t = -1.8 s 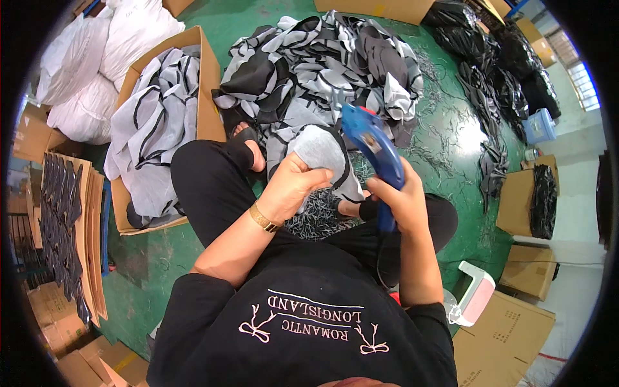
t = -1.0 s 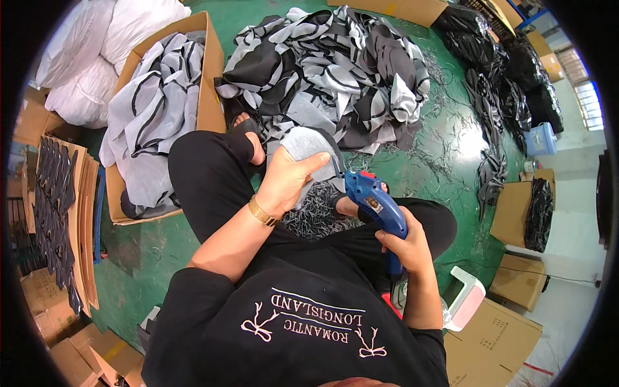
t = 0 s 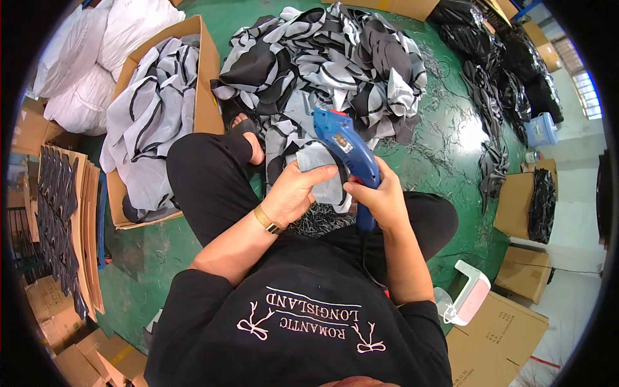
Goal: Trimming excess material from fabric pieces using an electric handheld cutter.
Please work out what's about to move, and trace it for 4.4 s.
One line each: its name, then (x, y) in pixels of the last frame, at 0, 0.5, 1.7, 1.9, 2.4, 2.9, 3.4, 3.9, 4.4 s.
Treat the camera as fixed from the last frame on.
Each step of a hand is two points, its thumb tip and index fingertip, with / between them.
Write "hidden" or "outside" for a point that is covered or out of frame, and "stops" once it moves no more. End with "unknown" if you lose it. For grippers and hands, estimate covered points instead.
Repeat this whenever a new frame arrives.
blue electric handheld cutter: (352, 153) (380, 209) (387, 168) (366, 146) (381, 186) (371, 196) (373, 192) (374, 194) (387, 162)
gray fabric piece with black trim: (321, 170) (318, 163) (333, 166) (337, 175) (312, 169) (307, 161) (309, 165) (310, 181) (301, 163)
left hand: (332, 167)/(336, 155) (324, 163)/(330, 149) (338, 185)/(347, 164) (341, 186)/(351, 173) (316, 158)/(320, 154) (313, 155)/(319, 149) (316, 165)/(321, 155) (311, 182)/(323, 166) (296, 164)/(308, 144)
right hand: (348, 185)/(356, 166) (386, 236)/(375, 223) (384, 201)/(376, 187) (358, 180)/(367, 161) (378, 214)/(379, 195) (372, 225)/(371, 207) (376, 224)/(373, 202) (378, 225)/(373, 203) (387, 189)/(378, 178)

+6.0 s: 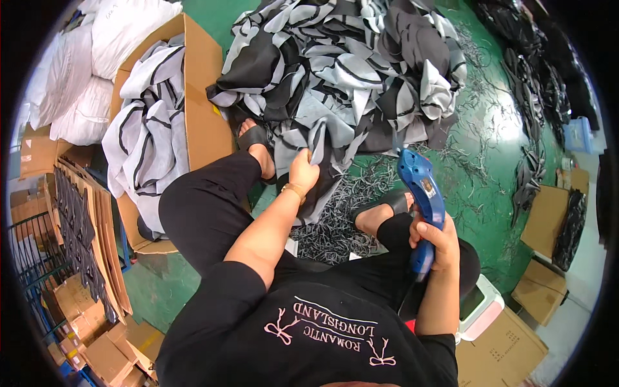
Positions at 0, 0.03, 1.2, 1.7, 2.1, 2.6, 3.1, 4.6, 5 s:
blue electric handheld cutter: (426, 195) (425, 196) (370, 204) (380, 191) (361, 208) (383, 260) (378, 264) (384, 261) (370, 218)
gray fabric piece with black trim: (320, 160) (327, 158) (336, 252) (331, 230) (320, 233) (284, 204) (285, 207) (301, 228) (322, 228)
left hand: (313, 165)/(308, 161) (316, 163)/(311, 159) (335, 210)/(341, 206) (339, 242)/(348, 233) (326, 243)/(337, 219) (298, 201)/(304, 190) (310, 213)/(308, 197) (317, 253)/(326, 230) (337, 257)/(344, 235)
right hand: (421, 227)/(418, 209) (421, 226)/(417, 208) (363, 239)/(375, 213) (366, 224)/(380, 200) (351, 247)/(368, 211) (374, 291)/(385, 262) (370, 292)/(381, 270) (375, 291)/(383, 265) (353, 258)/(376, 226)

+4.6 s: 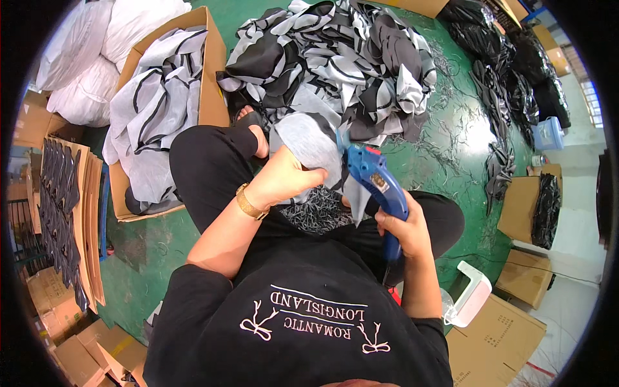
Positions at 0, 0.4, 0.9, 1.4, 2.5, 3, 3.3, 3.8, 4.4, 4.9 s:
blue electric handheld cutter: (382, 187) (367, 146) (382, 193) (380, 193) (393, 157) (381, 147) (388, 194) (385, 193) (388, 190) (383, 198)
gray fabric piece with black trim: (313, 148) (329, 153) (310, 136) (313, 136) (328, 156) (327, 156) (321, 156) (325, 160) (321, 150) (329, 151)
left hand: (326, 171)/(334, 151) (344, 172)/(348, 157) (322, 140)/(323, 134) (327, 147)/(329, 138) (335, 171)/(341, 159) (340, 148)/(344, 135) (328, 132)/(335, 125) (337, 143)/(341, 131) (331, 133)/(334, 122) (339, 145)/(343, 122)
right hand: (378, 216)/(381, 194) (356, 181)/(371, 158) (380, 223)/(384, 199) (377, 223)/(382, 201) (382, 189)/(385, 171) (376, 180)/(376, 160) (385, 225)/(378, 204) (381, 224)/(373, 205) (386, 224)/(379, 207) (382, 231)/(375, 212)

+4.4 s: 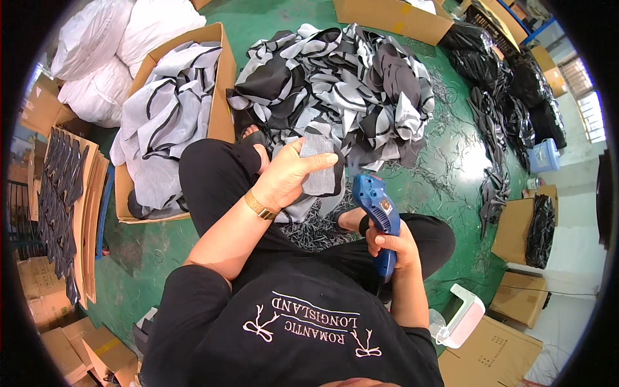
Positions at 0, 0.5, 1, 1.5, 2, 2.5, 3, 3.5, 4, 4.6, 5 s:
blue electric handheld cutter: (382, 210) (377, 217) (376, 209) (386, 205) (376, 212) (380, 213) (390, 192) (360, 176) (369, 181) (358, 193) (372, 179)
gray fabric piece with black trim: (321, 170) (329, 171) (330, 181) (324, 179) (322, 178) (318, 184) (319, 194) (339, 211) (346, 209) (339, 209) (328, 172)
left hand: (332, 155)/(335, 145) (338, 166)/(343, 145) (340, 178)/(345, 146) (327, 157)/(333, 152) (327, 166)/(328, 153) (324, 180)/(331, 165) (323, 193)/(336, 182) (323, 160)/(349, 171) (334, 163)/(339, 165) (331, 160)/(347, 160) (331, 159)/(346, 154)
right hand: (379, 241)/(373, 225) (375, 247)/(369, 231) (377, 238)/(364, 223) (380, 233)/(385, 214) (372, 240)/(375, 220) (379, 241)/(378, 220) (379, 223)/(381, 203) (356, 210)/(364, 185) (363, 217)/(370, 189) (358, 224)/(364, 197) (369, 213)/(378, 186)

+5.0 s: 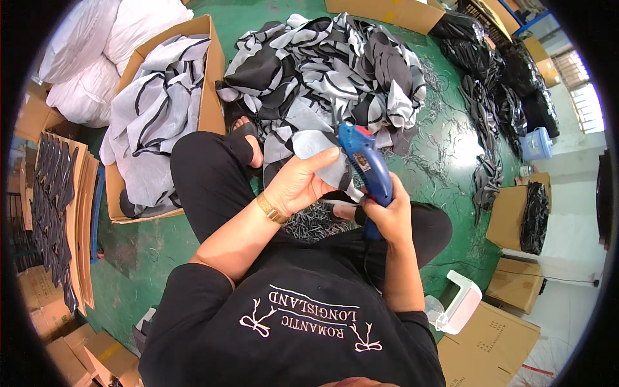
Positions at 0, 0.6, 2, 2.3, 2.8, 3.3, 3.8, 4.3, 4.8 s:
blue electric handheld cutter: (368, 166) (372, 205) (381, 195) (366, 153) (383, 175) (377, 220) (376, 217) (373, 209) (371, 154)
gray fabric piece with black trim: (324, 161) (302, 144) (309, 161) (328, 177) (325, 168) (329, 169) (334, 168) (333, 164) (339, 173)
left hand: (328, 147)/(342, 142) (326, 147)/(323, 135) (318, 182)/(328, 174) (338, 200)/(348, 183) (327, 160)/(336, 152) (329, 164)/(341, 156) (335, 171)/(345, 159) (336, 176)/(345, 162) (344, 193)/(352, 182)
right hand: (367, 202)/(375, 174) (370, 233)/(372, 212) (379, 226)/(378, 203) (359, 188)/(371, 169) (379, 203)/(374, 188) (380, 247)/(370, 231) (376, 248)/(368, 232) (375, 238)/(363, 225) (363, 190)/(373, 171)

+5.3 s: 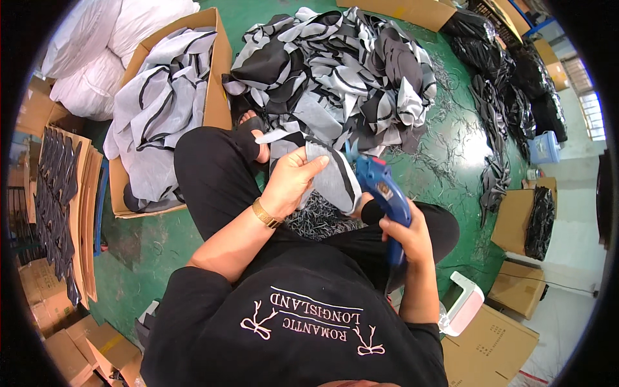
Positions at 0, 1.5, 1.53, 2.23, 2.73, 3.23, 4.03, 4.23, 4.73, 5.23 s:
blue electric handheld cutter: (388, 195) (377, 206) (377, 206) (422, 170) (421, 160) (406, 163) (404, 167) (411, 163) (415, 160) (363, 167)
gray fabric piece with black trim: (329, 175) (319, 191) (320, 191) (231, 58) hidden hidden hidden hidden hidden hidden
gray fabric piece with black trim: hidden hidden hidden hidden hidden (282, 151) (382, 193) (371, 197) (352, 185) (319, 157)
left hand: (326, 158)/(331, 155) (317, 194)/(311, 188) (317, 194)/(310, 187) (195, 74)/(191, 67) (288, 95)/(288, 93) (286, 158)/(274, 154) (376, 206)/(377, 175) (353, 205)/(357, 169) (329, 174)/(341, 172) (338, 174)/(344, 164)
right hand: (381, 222)/(385, 203) (378, 236)/(376, 216) (379, 235)/(376, 216) (418, 193)/(410, 180) (418, 182)/(408, 172) (407, 180)/(401, 177) (400, 191)/(396, 175) (405, 195)/(396, 170) (408, 194)/(408, 172) (357, 194)/(364, 173)

